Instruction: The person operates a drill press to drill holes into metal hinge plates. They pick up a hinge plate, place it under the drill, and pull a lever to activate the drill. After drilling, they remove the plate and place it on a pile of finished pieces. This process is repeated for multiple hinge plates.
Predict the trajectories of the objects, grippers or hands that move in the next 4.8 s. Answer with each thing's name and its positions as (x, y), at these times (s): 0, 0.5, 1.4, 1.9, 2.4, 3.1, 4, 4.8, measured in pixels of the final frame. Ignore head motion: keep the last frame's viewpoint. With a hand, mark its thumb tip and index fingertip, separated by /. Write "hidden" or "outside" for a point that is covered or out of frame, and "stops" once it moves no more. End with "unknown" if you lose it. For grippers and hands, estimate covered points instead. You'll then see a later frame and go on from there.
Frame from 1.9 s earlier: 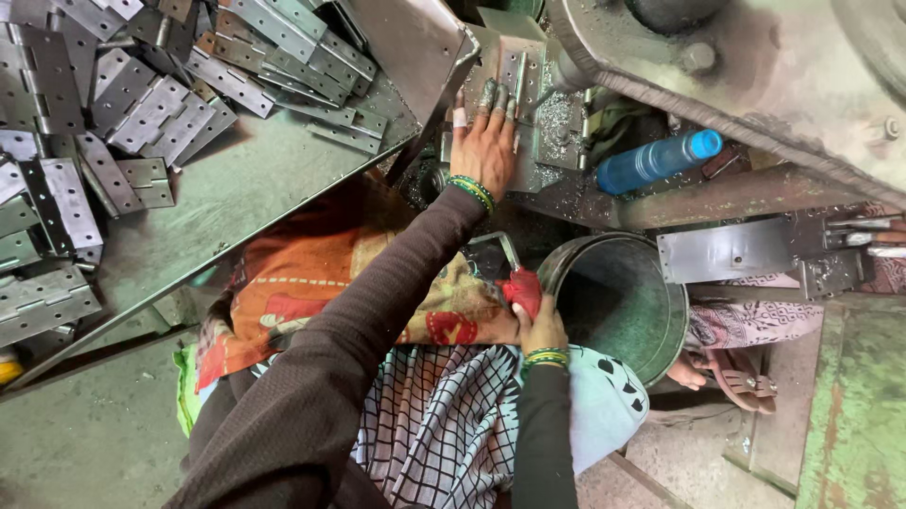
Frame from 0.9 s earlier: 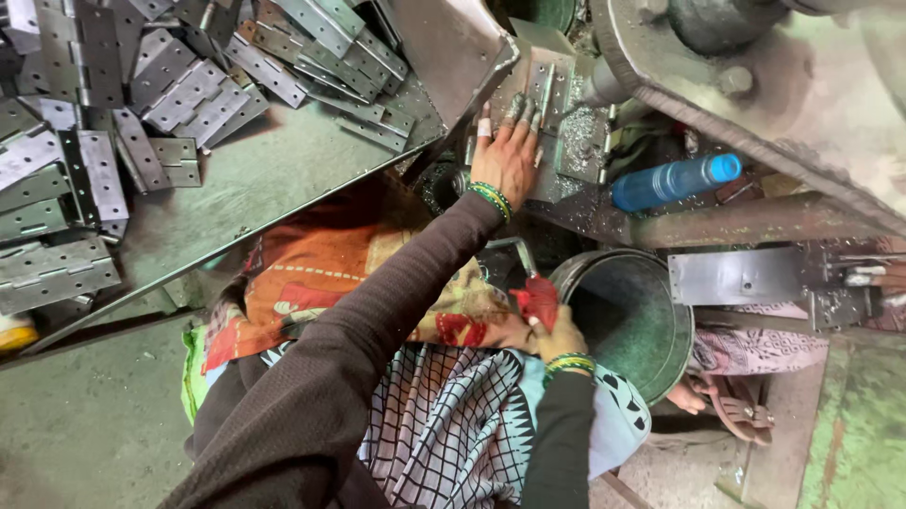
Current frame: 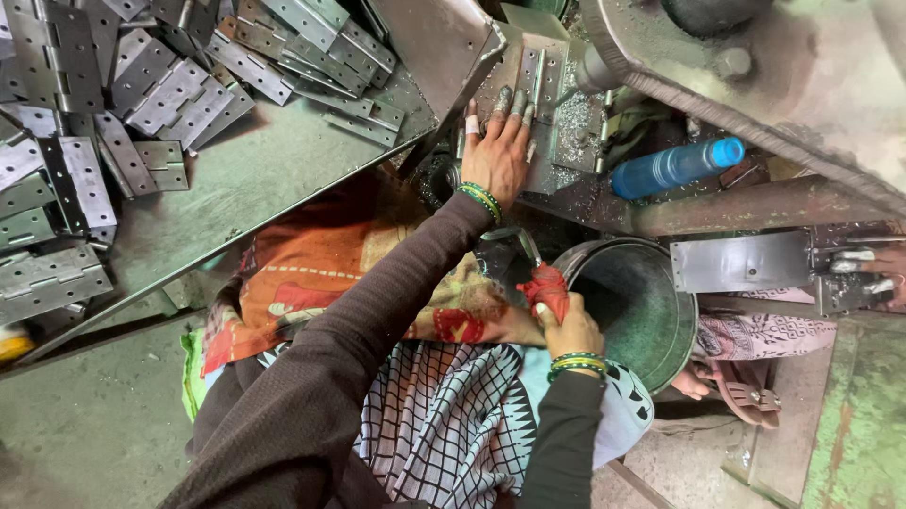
drill lever with red-wrapped handle: (545, 281) (537, 283) (546, 280) (538, 284) (525, 282) stops
steel hinge: (531, 85) (532, 86) (531, 84) (533, 81) (532, 83) (460, 153) hidden hidden
steel hinge: (364, 120) (364, 120) (364, 120) (364, 120) (364, 120) (364, 120) (333, 128) (500, 155)
left hand: (521, 152)/(523, 119) (522, 157)/(523, 117) (525, 153)/(522, 119) (521, 154)/(526, 112) (523, 157)/(524, 123) (461, 177)/(472, 148) (340, 151)/(333, 125) (496, 164)/(490, 144)
right hand: (541, 308)/(564, 303) (529, 307)/(551, 299) (544, 308)/(565, 304) (533, 311)/(554, 302) (522, 307)/(547, 294) (520, 304)/(543, 302) stops

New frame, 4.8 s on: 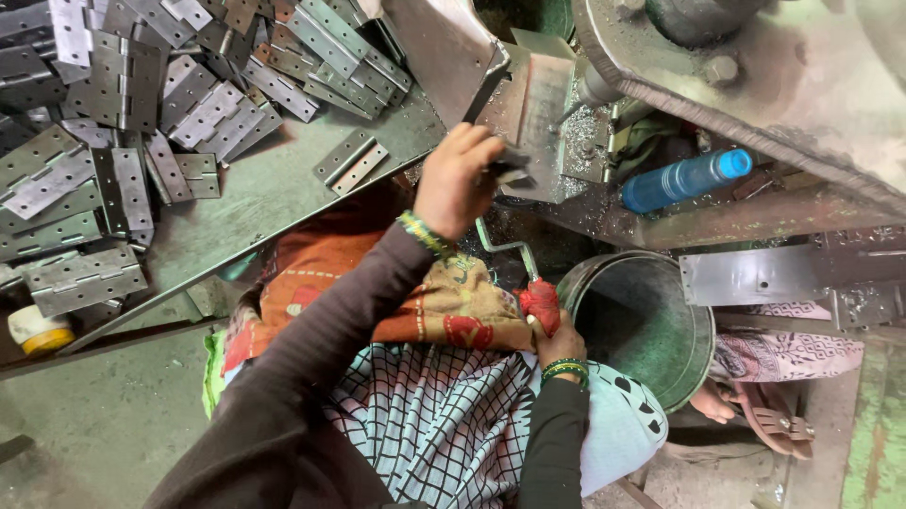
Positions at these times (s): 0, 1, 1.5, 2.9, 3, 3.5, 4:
steel hinge: (507, 164) (435, 268) hidden hidden hidden hidden hidden
steel hinge: (351, 161) (371, 143) (353, 162) stops
orange patterned cloth: (389, 294) (389, 294) (389, 294) (335, 282) (334, 280) (327, 277) (338, 278)
left hand: (505, 174)/(499, 155) (386, 145)/(384, 129) (453, 276)/(446, 254) (452, 282)/(441, 253) (454, 276)/(443, 252) (447, 253)/(439, 246) (446, 249)/(439, 248)
right hand: (530, 318)/(552, 316) (531, 319)/(554, 317) (532, 319)/(556, 316) (535, 317)/(561, 310) (535, 314)/(566, 296) (456, 290)/(474, 280) (446, 295)/(471, 278)

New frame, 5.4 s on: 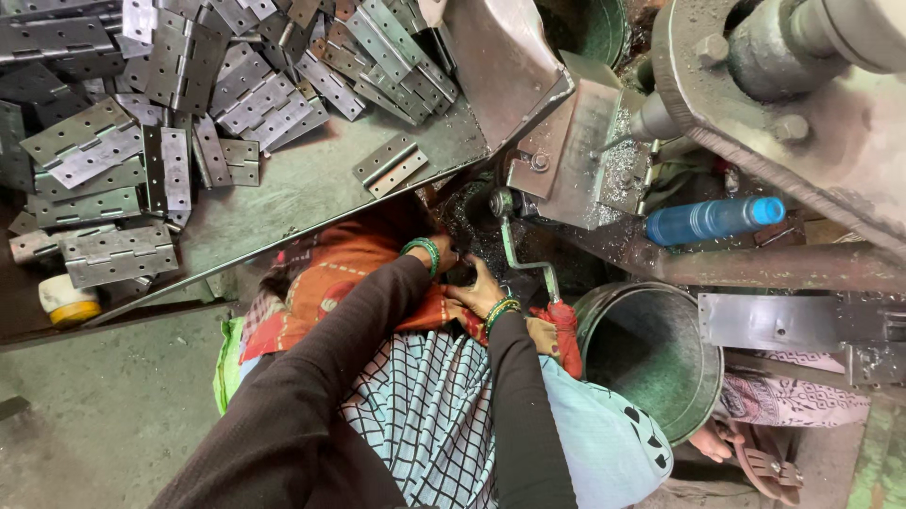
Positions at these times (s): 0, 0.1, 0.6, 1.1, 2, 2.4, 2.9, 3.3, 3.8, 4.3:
steel hinge: (462, 274) (462, 274) (478, 294) (507, 295) (349, 114) (339, 96) stops
orange patterned cloth: (365, 280) (364, 279) (367, 280) (373, 286) (407, 300) (409, 306) (405, 300) (420, 325) (412, 331) (404, 316)
left hand: (463, 254)/(454, 256) (463, 253)/(452, 256) (468, 250)/(454, 248) (518, 279)/(531, 265) (401, 148)/(348, 94) (473, 263)/(474, 225) (433, 334)/(445, 279) (409, 324)/(419, 289) (378, 334)/(386, 295) (311, 343)/(307, 299)
right hand: (438, 287)/(470, 249) (439, 287)/(468, 248) (458, 310)/(493, 271) (481, 319)/(530, 282) (508, 334)/(522, 318) (544, 324)/(543, 323) (514, 352)/(534, 337) (560, 488)/(571, 483) (582, 468)/(595, 465) (543, 323)/(574, 305)

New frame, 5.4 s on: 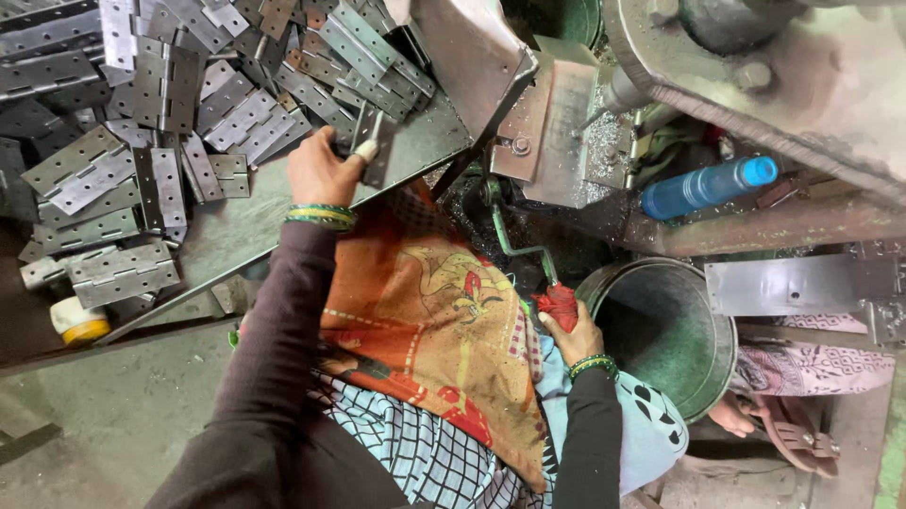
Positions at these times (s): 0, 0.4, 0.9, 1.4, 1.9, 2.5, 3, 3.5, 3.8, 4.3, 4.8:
drill lever with red-wrapped handle: (556, 298) (556, 297) (580, 293) (564, 301) (562, 298) (559, 298) (571, 295) (580, 287) (558, 297) (560, 297) (582, 287)
steel hinge: (365, 144) (542, 171) (551, 168) (542, 152) (542, 155) (547, 152) (543, 153) (550, 143) (548, 136) (556, 124) (557, 123)
left hand: (374, 152)/(349, 145) (555, 183)/(530, 153) (580, 212)/(563, 154) (562, 197)/(556, 156) (564, 193)/(563, 147) (550, 195)/(555, 165) (548, 193)/(553, 158) (556, 186)/(557, 159) (557, 175)/(558, 147) (554, 159)/(557, 129) (556, 158)/(556, 129)
right hand: (541, 316)/(571, 301) (542, 318)/(573, 298) (566, 320)/(600, 308) (552, 322)/(585, 304) (548, 318)/(578, 304) (548, 315)/(582, 298) (557, 310)/(588, 297) (571, 312)/(606, 306) (543, 312)/(577, 304) (549, 311)/(585, 299) (571, 310)/(605, 302)

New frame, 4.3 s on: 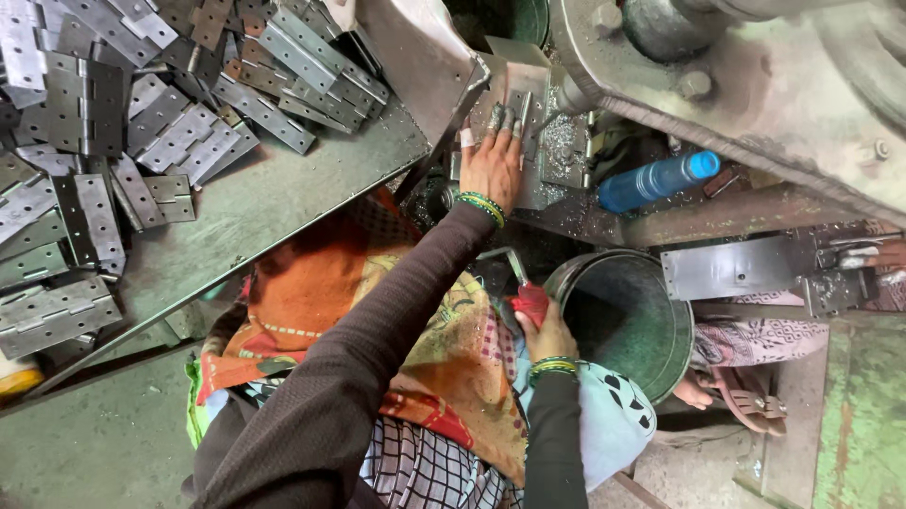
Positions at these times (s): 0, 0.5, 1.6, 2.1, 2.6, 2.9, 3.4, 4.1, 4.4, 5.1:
drill lever with red-wrapped handle: (528, 296) (548, 284) (531, 295) (529, 294) (520, 296) (522, 296) (519, 296) (535, 295) stops
steel hinge: (512, 124) (513, 124) (515, 109) (512, 194) (513, 157) (505, 163) (512, 142) (517, 153) (513, 163) (510, 150)
left hand: (513, 159)/(514, 129) (515, 158)/(513, 130) (521, 133)/(520, 101) (495, 212)/(508, 193) (545, 201)/(534, 156) (513, 199)/(504, 151) (513, 195)/(508, 151) (527, 191)/(512, 141) (521, 200)/(513, 155) (514, 170)/(510, 141)
right hand: (519, 310)/(552, 295) (539, 307)/(571, 296) (527, 326)/(552, 312) (525, 319)/(549, 305) (516, 320)/(540, 309) (518, 320)/(545, 307) (512, 310)/(539, 298) (529, 320)/(555, 317) stops

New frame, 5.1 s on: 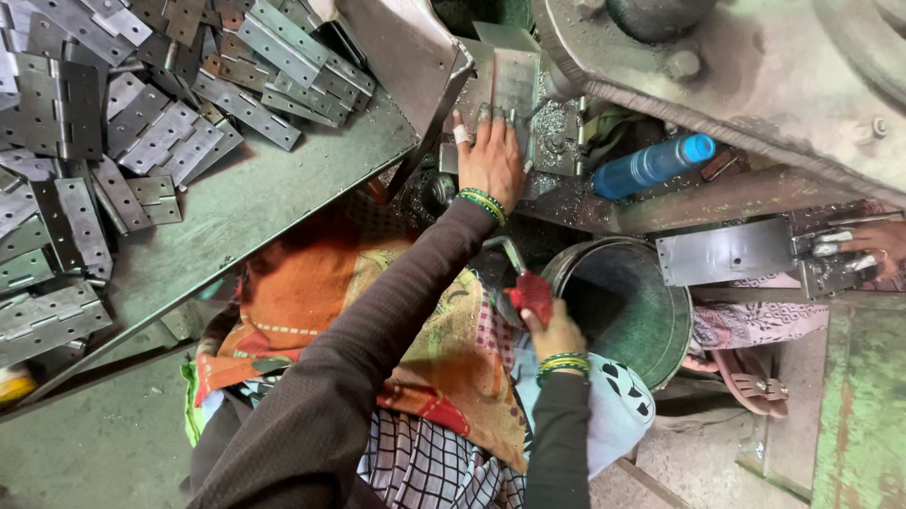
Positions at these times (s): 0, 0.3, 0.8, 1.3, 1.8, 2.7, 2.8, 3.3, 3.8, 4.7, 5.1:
steel hinge: (503, 139) (499, 144) (501, 142) (505, 129) (507, 112) (507, 107) (507, 108) (508, 95) (510, 91) (441, 165) hidden
left hand: (507, 159)/(502, 129) (503, 190)/(501, 138) (502, 191)/(504, 150) (502, 162)/(507, 129) (502, 148)/(505, 121) (495, 161)/(503, 131) (497, 162)/(502, 131) (507, 145)/(504, 118) (510, 147)/(504, 126) (446, 194)/(462, 162) (303, 109)/(225, 53)

